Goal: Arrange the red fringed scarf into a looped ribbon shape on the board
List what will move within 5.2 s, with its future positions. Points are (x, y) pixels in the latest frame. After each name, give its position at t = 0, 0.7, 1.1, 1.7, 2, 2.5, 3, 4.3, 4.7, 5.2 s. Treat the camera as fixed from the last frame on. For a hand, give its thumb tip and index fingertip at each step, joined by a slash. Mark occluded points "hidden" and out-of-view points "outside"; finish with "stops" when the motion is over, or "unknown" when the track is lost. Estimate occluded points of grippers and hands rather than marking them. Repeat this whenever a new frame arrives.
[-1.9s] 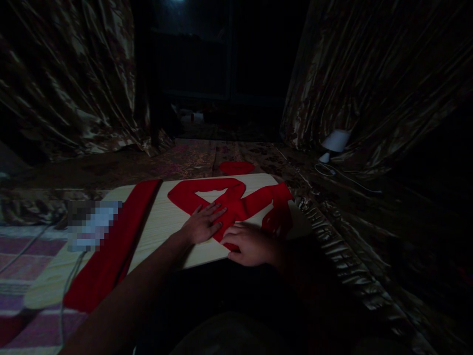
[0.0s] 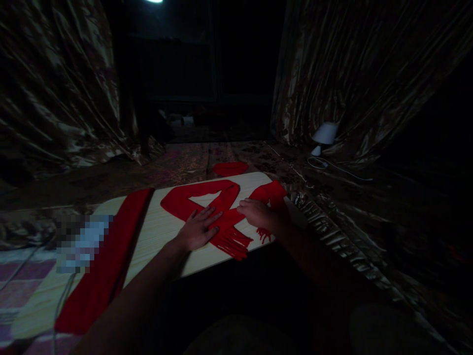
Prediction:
left hand: (218, 228)/(221, 213) (218, 228)/(222, 213) (218, 228)/(222, 213) (217, 226)/(218, 209) (212, 238)/(218, 219) (206, 241)/(218, 225) (214, 236)/(221, 220) (216, 234)/(221, 218) (213, 231)/(219, 215) (210, 236)/(220, 222)
right hand: (245, 213)/(240, 215) (247, 200)/(244, 198) (259, 197)/(259, 194) (231, 216)/(225, 215) (235, 223)/(226, 220) (237, 222)/(230, 221) (224, 247)/(223, 241) (226, 239)/(222, 233) (221, 244)/(217, 245) (209, 267)/(216, 245)

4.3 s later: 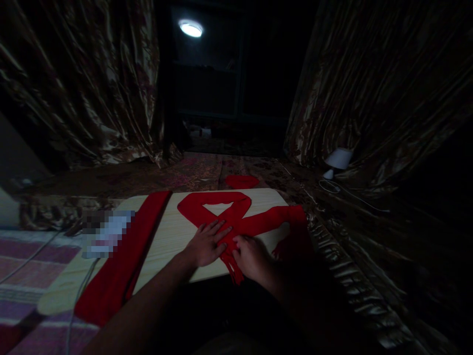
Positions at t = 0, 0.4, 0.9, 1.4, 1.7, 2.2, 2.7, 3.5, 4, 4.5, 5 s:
red fringed scarf: (235, 223) (234, 225) (237, 226) (237, 224) (237, 219) (234, 220) (236, 223) (230, 218) (227, 217) (229, 216) (220, 219)
left hand: (226, 245)/(231, 228) (224, 241)/(231, 225) (220, 245)/(230, 233) (216, 256)/(231, 230) (222, 244)/(229, 231) (226, 247)/(234, 233) (227, 246)/(236, 233) (222, 217)/(225, 214) (216, 212)/(220, 210) stops
right hand: (236, 250)/(232, 244) (230, 255)/(226, 255) (217, 277)/(226, 255) (226, 251)/(223, 248) (226, 240)/(227, 234) (241, 244)/(236, 238) (252, 232)/(247, 229) (236, 232)/(236, 233) (235, 237)/(232, 230) (227, 234)/(226, 234) (223, 214)/(223, 213)

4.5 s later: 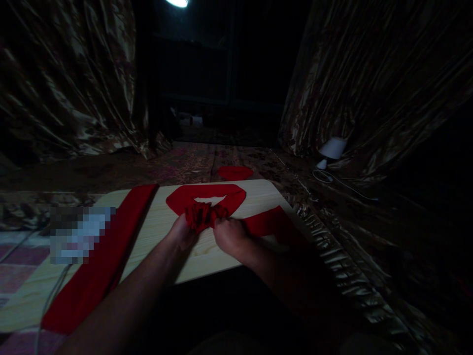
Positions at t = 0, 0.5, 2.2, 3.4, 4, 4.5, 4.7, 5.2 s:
red fringed scarf: (220, 210) (211, 215) (224, 213) (213, 225) (216, 225) (215, 219) (215, 219) (200, 222)
right hand: (218, 230)/(218, 229) (214, 208)/(214, 208) (221, 200)/(218, 194) (230, 228)/(226, 220) (230, 211)/(230, 209) (230, 209)/(237, 197) (229, 203)/(233, 200) (204, 224)/(203, 210)

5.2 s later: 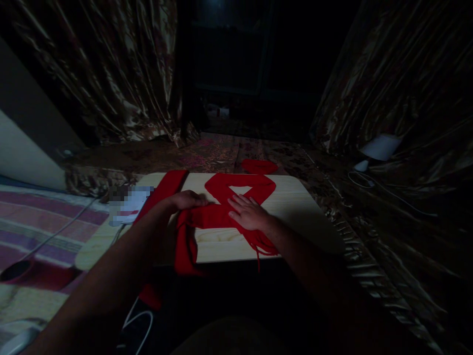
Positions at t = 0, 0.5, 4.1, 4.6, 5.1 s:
red fringed scarf: (225, 211) (225, 211) (255, 203) (246, 209) (242, 208)
left hand: (209, 205)/(205, 206) (188, 206)/(187, 201) (252, 226)/(263, 220) (244, 217)/(239, 200) (243, 215)/(237, 199)
right hand: (229, 213)/(229, 200) (229, 214)/(229, 199) (309, 167)/(303, 167) (279, 193)/(279, 193) (268, 181)/(267, 179)

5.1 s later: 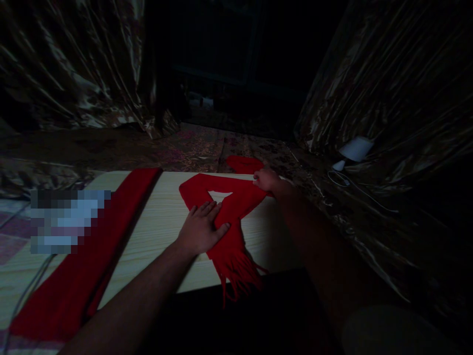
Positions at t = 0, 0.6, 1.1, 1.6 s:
right hand: (256, 182)/(254, 180) (279, 199)/(279, 189) (286, 196)/(286, 196) (283, 198)/(286, 195)

